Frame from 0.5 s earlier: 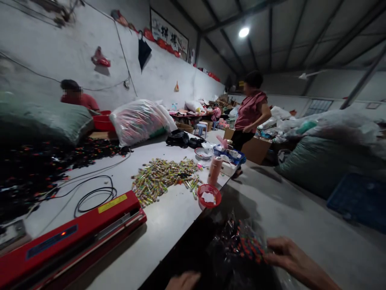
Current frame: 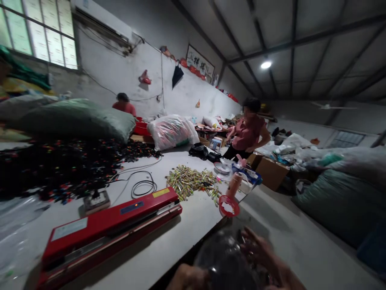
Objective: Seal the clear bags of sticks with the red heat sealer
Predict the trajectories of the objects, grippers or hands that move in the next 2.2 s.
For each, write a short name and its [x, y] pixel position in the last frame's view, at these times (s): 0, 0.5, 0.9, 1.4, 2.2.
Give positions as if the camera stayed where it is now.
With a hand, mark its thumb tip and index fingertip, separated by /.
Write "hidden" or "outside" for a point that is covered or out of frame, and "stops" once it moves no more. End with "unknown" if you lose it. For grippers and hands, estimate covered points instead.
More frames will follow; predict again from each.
clear bag of black sticks: [224, 262] [136, 272] outside outside [180, 268]
right hand: outside/[233, 233] [159, 259]/[158, 252] [160, 223]/[162, 225] [176, 213]/[175, 212] [212, 265]/[202, 267]

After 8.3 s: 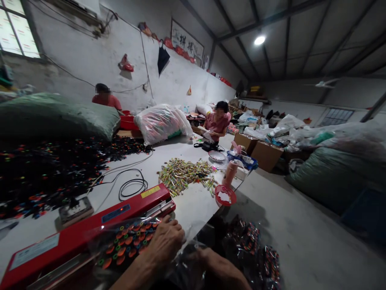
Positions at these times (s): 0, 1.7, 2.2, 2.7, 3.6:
clear bag of black sticks: [138, 246] outside [137, 289] outside outside
left hand: [181, 240]/[180, 245] [100, 275]/[98, 272] unknown
right hand: [195, 260]/[188, 259] [152, 226]/[157, 224] [152, 212]/[150, 221] [155, 224]/[157, 227] unknown

